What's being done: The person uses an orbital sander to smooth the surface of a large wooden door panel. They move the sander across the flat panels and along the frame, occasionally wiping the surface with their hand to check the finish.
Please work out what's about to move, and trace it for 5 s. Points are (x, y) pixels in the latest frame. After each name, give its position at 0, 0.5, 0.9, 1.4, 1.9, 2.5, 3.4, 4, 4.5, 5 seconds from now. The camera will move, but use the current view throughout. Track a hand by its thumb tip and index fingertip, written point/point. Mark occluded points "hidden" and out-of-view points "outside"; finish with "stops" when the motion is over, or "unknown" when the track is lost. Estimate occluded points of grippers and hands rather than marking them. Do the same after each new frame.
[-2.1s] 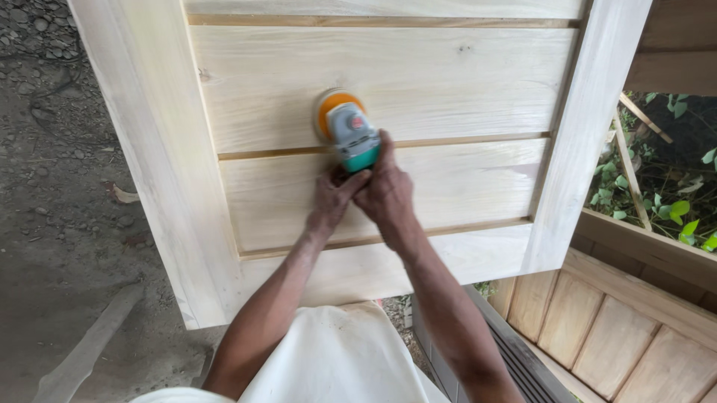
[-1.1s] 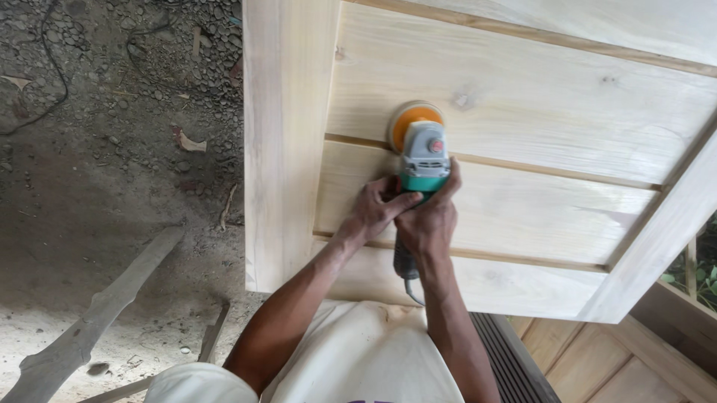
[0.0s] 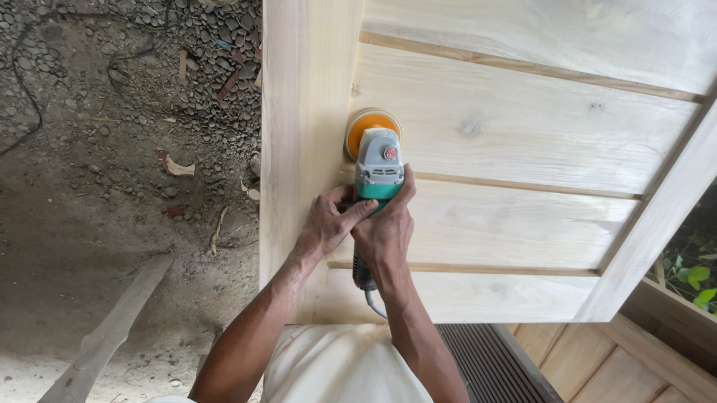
green and grey corded sander with orange disc: (378, 187) (389, 124) (421, 106) (405, 115) (433, 118) (418, 78) (618, 154) (438, 125) (571, 162) (573, 165)
left hand: (373, 203)/(366, 200) (387, 139)/(377, 148) (421, 121)/(407, 129) (407, 131)/(400, 136) (433, 131)/(421, 133) (419, 97)/(414, 101) (515, 133)/(516, 94) (398, 125)/(382, 79) (468, 151)/(470, 103) (561, 187)/(543, 184)
right hand: (352, 200)/(410, 167) (361, 140)/(425, 100) (392, 124)/(458, 82) (388, 129)/(446, 88) (414, 129)/(472, 94) (400, 100)/(463, 55) (588, 162)/(651, 146) (426, 163)/(480, 111) (546, 177)/(606, 152) (543, 171)/(602, 158)

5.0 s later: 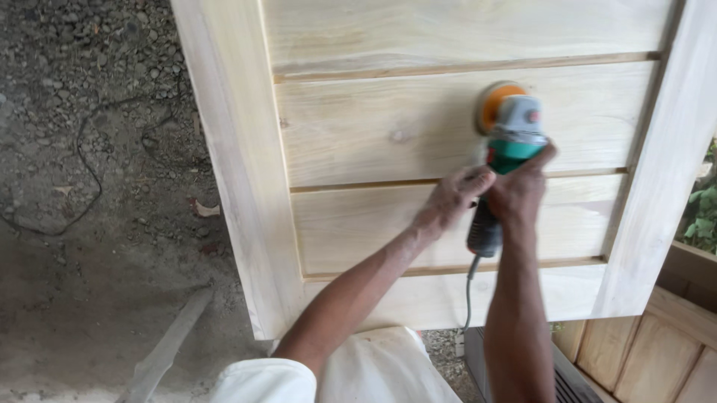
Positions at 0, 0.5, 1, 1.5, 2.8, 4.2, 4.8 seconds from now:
green and grey corded sander with orange disc: (509, 151) (337, 169) (354, 138) (352, 144) (459, 193) (561, 147) (554, 146)
left hand: (489, 175)/(488, 175) (348, 186)/(354, 180) (358, 159)/(363, 159) (355, 163)/(360, 158) (464, 211)/(451, 206) (562, 164)/(546, 164) (426, 131)/(371, 95)
right hand: (485, 162)/(542, 138) (334, 193)/(365, 141) (339, 159)/(378, 118) (329, 163)/(368, 121) (436, 204)/(486, 177) (542, 167)/(599, 136) (539, 176)/(593, 127)

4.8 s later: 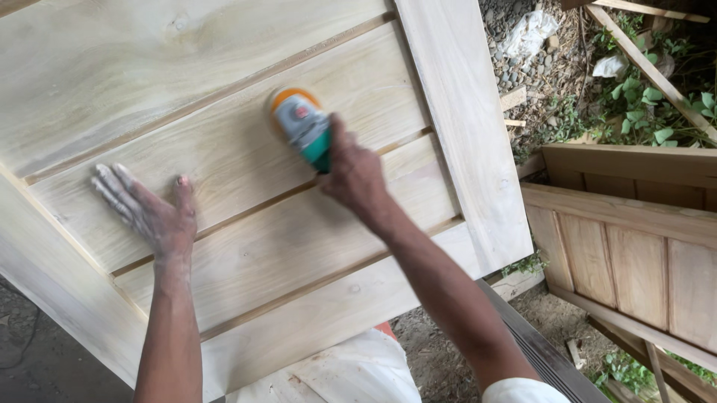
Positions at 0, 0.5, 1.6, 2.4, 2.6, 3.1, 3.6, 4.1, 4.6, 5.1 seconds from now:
green and grey corded sander with orange disc: (314, 143) (370, 134) (363, 106) (217, 176) (296, 127) (392, 94) (197, 178) (109, 221) (118, 207) (181, 220)
left hand: (188, 178)/(118, 165) (310, 154)/(271, 113) (164, 198)/(98, 190) (225, 194)/(240, 179) (300, 148)/(312, 147) (388, 104)/(392, 116) (199, 193)/(217, 183) (111, 236)/(140, 208) (121, 224)/(146, 205) (185, 230)/(206, 208)
right hand: (322, 176)/(337, 111) (365, 164)/(393, 110) (354, 136)/(382, 80) (233, 204)/(236, 141) (289, 170)/(314, 100) (369, 114)/(413, 76) (190, 209)/(212, 147) (138, 242)/(125, 184) (139, 238)/(131, 175) (195, 238)/(194, 183)

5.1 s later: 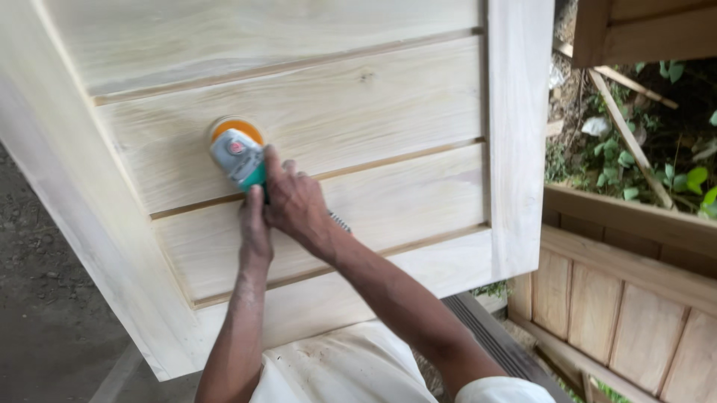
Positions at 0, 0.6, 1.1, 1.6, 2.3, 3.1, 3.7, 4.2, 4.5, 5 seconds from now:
green and grey corded sander with orange disc: (251, 175) (464, 130) (410, 150) (469, 141) (463, 141) (448, 142) (372, 174) (220, 202) (200, 219) (199, 224)
left hand: (257, 185)/(269, 170) (234, 137)/(162, 107) (319, 159)/(284, 110) (277, 151)/(223, 126) (230, 161)/(165, 136) (320, 193)/(279, 155) (368, 194)/(371, 197) (228, 221)/(240, 207) (212, 235)/(225, 221) (199, 242)/(213, 228)
right hand: (260, 196)/(276, 143) (447, 146)/(488, 109) (406, 177)/(439, 129) (452, 160)/(492, 126) (442, 161)/(482, 124) (435, 162)/(472, 121) (354, 193)/(392, 155) (212, 236)/(233, 180) (199, 247)/(213, 192) (187, 247)/(210, 199)

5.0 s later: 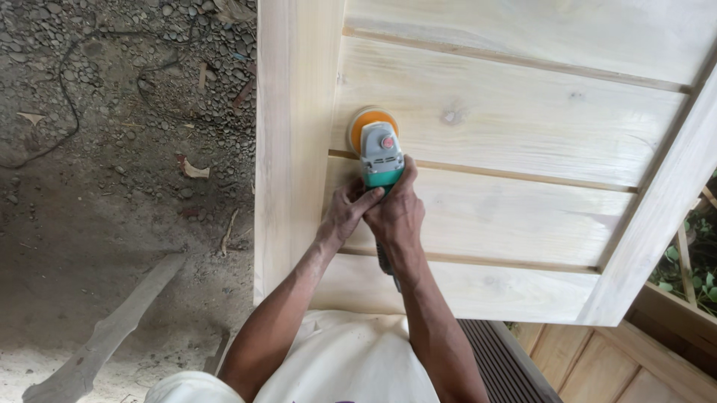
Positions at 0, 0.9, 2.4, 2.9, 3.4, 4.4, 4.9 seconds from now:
green and grey corded sander with orange disc: (383, 174) (363, 163) (404, 105) (551, 137) (644, 161) (634, 198) (563, 196)
left hand: (380, 190)/(383, 182) (358, 179)/(359, 178) (359, 70)/(351, 34) (460, 110)/(449, 51) (538, 137)/(545, 81) (497, 140)/(495, 86) (421, 124)/(381, 77)
right hand: (366, 192)/(411, 155) (337, 178)/(388, 146) (392, 135)/(444, 88) (529, 155)/(589, 125) (617, 171)/(677, 157) (612, 204)/(665, 194) (537, 210)/(591, 191)

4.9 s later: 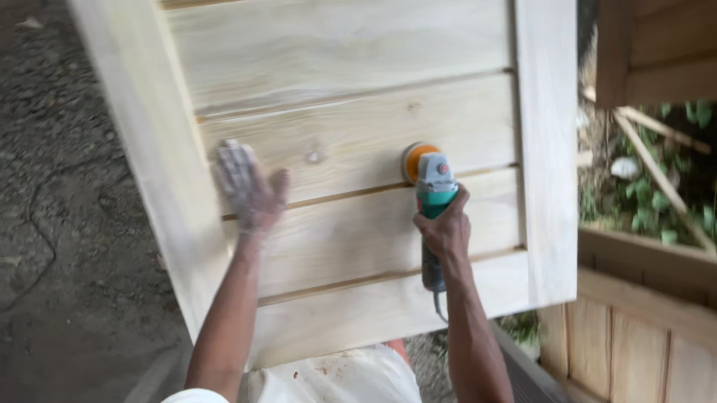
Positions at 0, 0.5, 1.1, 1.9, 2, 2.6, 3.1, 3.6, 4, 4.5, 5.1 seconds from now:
green and grey corded sander with orange disc: (436, 199) (358, 275) (374, 397) outside outside outside (148, 302) outside outside (197, 238) (280, 148)
left hand: (287, 176)/(241, 148) (287, 356)/(334, 361) outside outside outside (20, 349)/(14, 349) (34, 203)/(21, 210) outside outside (182, 107)/(219, 101) (309, 85)/(337, 66)
right hand: (418, 219)/(458, 188) (352, 274)/(353, 251) outside/(370, 363) outside/(324, 402) outside outside (139, 291)/(188, 314) outside/(10, 366) outside (195, 220)/(225, 220) (271, 132)/(306, 150)

